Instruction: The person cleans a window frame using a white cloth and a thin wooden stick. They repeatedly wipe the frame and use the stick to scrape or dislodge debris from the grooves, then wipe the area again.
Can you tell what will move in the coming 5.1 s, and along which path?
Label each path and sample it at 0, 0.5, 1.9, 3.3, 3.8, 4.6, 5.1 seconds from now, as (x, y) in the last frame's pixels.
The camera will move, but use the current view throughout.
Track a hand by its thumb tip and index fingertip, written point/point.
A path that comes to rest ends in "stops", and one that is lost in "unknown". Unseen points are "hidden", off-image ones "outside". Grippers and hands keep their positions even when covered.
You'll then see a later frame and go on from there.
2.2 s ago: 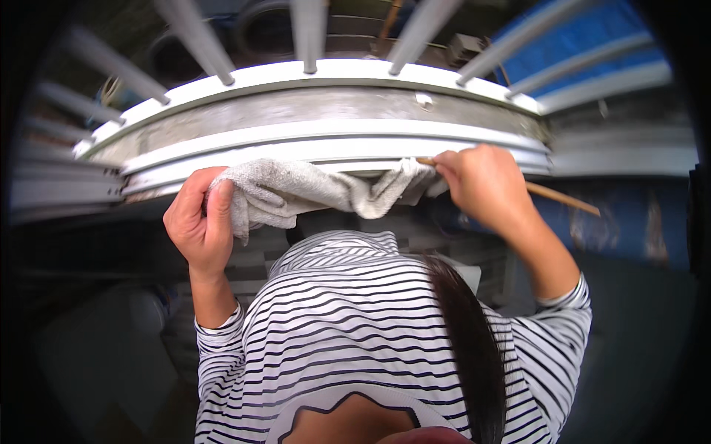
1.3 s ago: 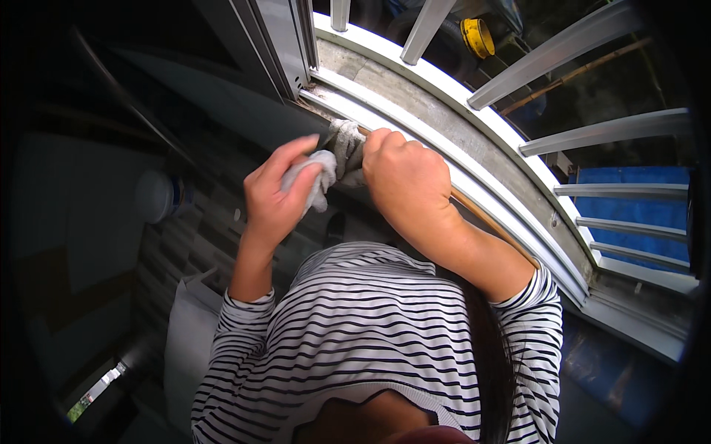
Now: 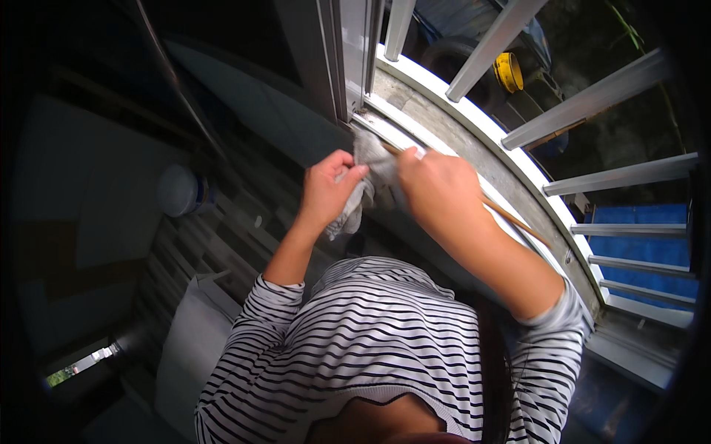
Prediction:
white cloth: (369, 178) (353, 180) (343, 201) stops
thin wooden stick: (480, 198) (466, 164) (444, 152) (471, 158) (458, 149) (479, 162) (450, 153)
left hand: (365, 173)/(356, 170) (354, 171)/(342, 171) (343, 202)/(344, 190) (343, 208)/(343, 196) stops
right hand: (414, 176)/(419, 169) (397, 150)/(399, 148) (399, 149)/(402, 142) (420, 157)/(422, 152) (410, 146)/(411, 141) (431, 161)/(433, 160) (401, 149)/(402, 143)

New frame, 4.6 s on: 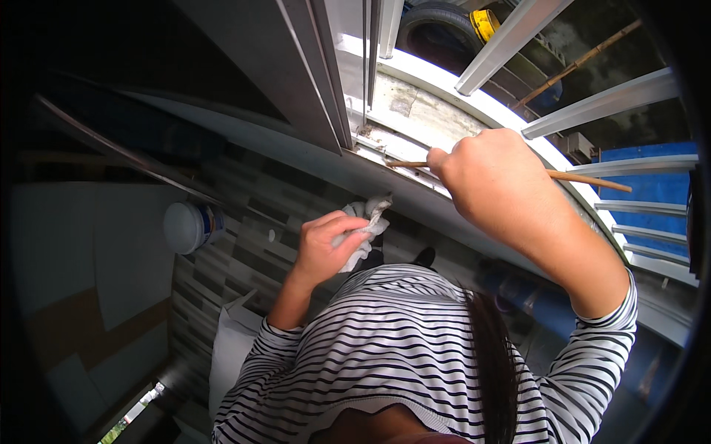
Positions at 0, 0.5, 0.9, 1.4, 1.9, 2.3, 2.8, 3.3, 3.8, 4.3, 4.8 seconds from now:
white cloth: (369, 226) (368, 225) (371, 228) (373, 230) (371, 234) (367, 237) (383, 253) (365, 257) (319, 287) (341, 274) (337, 270)
thin wooden stick: (511, 171) (478, 164) (499, 172) (478, 174) (481, 187) (509, 189) (563, 226) (541, 244) (524, 229) (546, 227) (533, 218)
left hand: (364, 234)/(363, 224) (364, 234)/(363, 224) (367, 236)/(366, 225) (368, 236)/(368, 226) (367, 237)/(366, 227) (368, 240)/(366, 231) (377, 247)/(378, 237) (346, 249)/(342, 240) (302, 275)/(295, 267) (318, 267)/(311, 258) (319, 263)/(313, 254)
right hand: (459, 177)/(460, 173) (423, 167)/(421, 158) (442, 176)/(443, 172) (422, 174)/(423, 167) (424, 181)/(425, 175) (457, 185)/(460, 185) (526, 217)/(528, 216) (506, 232)/(511, 226) (481, 222)/(490, 219) (506, 212)/(515, 214) (493, 204)/(503, 208)

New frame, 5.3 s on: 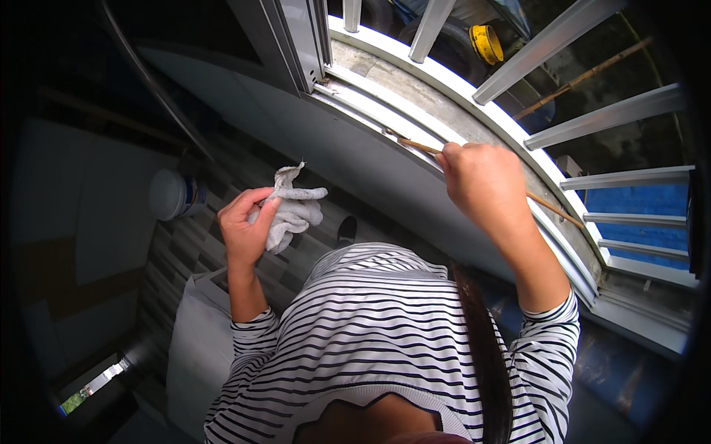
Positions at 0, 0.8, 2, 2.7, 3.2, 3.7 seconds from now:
white cloth: (291, 209) (277, 212) (234, 213) (243, 212) (237, 214) (250, 207)
thin wooden stick: (494, 178) (443, 161) (427, 173) (439, 147) (489, 139) (494, 89)
left hand: (275, 200)/(271, 190) (255, 202)/(251, 193) (210, 204)/(205, 198) (215, 204)/(210, 197) (214, 202)/(209, 196) (224, 195)/(220, 188)
right hand: (450, 160)/(458, 166) (395, 156)/(407, 158) (383, 170)/(384, 164) (380, 127)/(398, 135) (459, 115)/(466, 118) (453, 52)/(456, 55)

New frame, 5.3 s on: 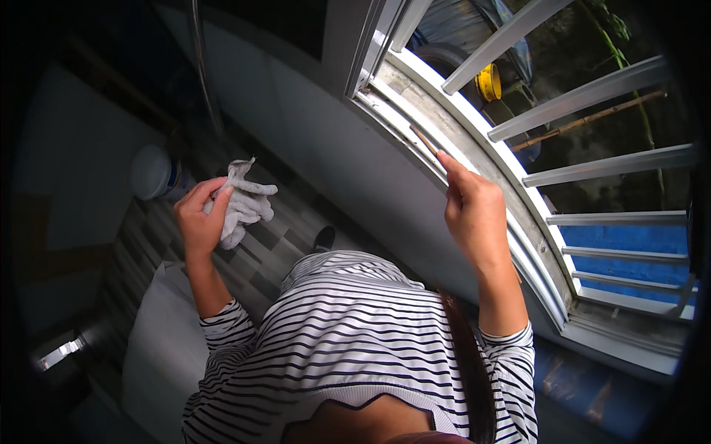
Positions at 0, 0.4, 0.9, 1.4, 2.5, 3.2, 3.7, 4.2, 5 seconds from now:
thin wooden stick: (467, 194) (466, 215) (428, 161) (528, 163) (418, 157) (481, 182) (422, 161) (516, 167) (519, 160)
right hand: (451, 189)/(440, 158) (447, 202)/(440, 170) (413, 158)/(401, 127) (516, 134)/(509, 113) (405, 159)/(392, 123) (458, 165)/(441, 136) (399, 152)/(383, 120) (502, 137)/(496, 115) (505, 131)/(499, 119)

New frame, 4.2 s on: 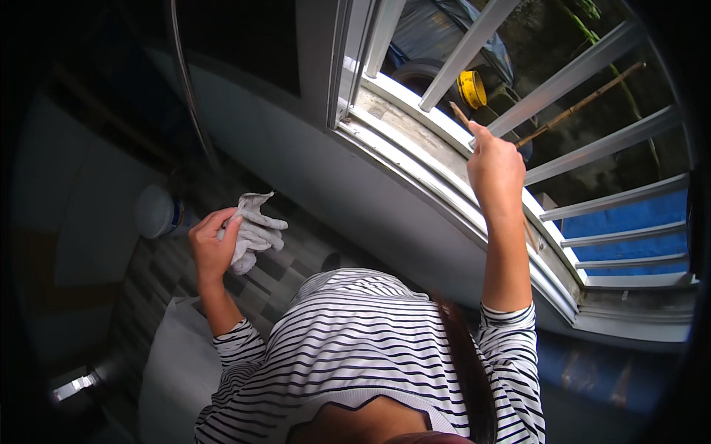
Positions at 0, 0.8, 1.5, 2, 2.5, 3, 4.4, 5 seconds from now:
thin wooden stick: (498, 172) (502, 165) (503, 154) (468, 170) (431, 158) (443, 166) (432, 153) (441, 147)
right hand: (480, 146)/(472, 125) (485, 140)/(478, 129) (477, 124)/(478, 124) (443, 157)/(422, 135) (398, 157)/(375, 136) (414, 154)/(400, 137) (393, 143)/(394, 145) (408, 142)/(381, 126)

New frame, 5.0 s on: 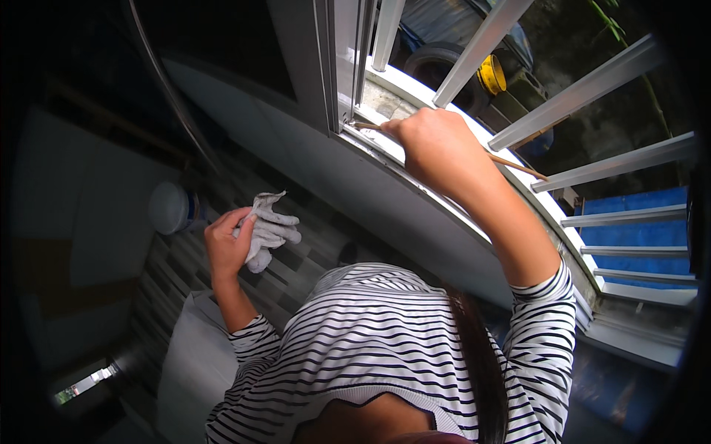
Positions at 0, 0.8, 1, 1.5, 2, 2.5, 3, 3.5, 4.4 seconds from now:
white cloth: (269, 229) (272, 223) (272, 225) (272, 225) (271, 227) (269, 231) (300, 234) (489, 234) (540, 263)
thin wooden stick: (453, 147) (471, 147) (489, 162) (503, 181) (509, 168) (509, 173) (490, 177) (564, 276) (594, 276)
left hand: (250, 218)/(248, 209) (252, 213)/(250, 204) (253, 215)/(250, 206) (253, 214)/(250, 205) (254, 214)/(252, 204) (248, 213)/(244, 207) (279, 200)/(280, 184) (357, 236)/(365, 184) (435, 189)/(476, 173)
right hand: (418, 142)/(389, 124) (428, 142)/(402, 132) (452, 154)/(428, 139) (480, 165)/(458, 139) (483, 128)/(485, 127) (487, 139)/(484, 130) (474, 180)/(462, 146) (568, 204)/(556, 184) (589, 293)/(596, 277)

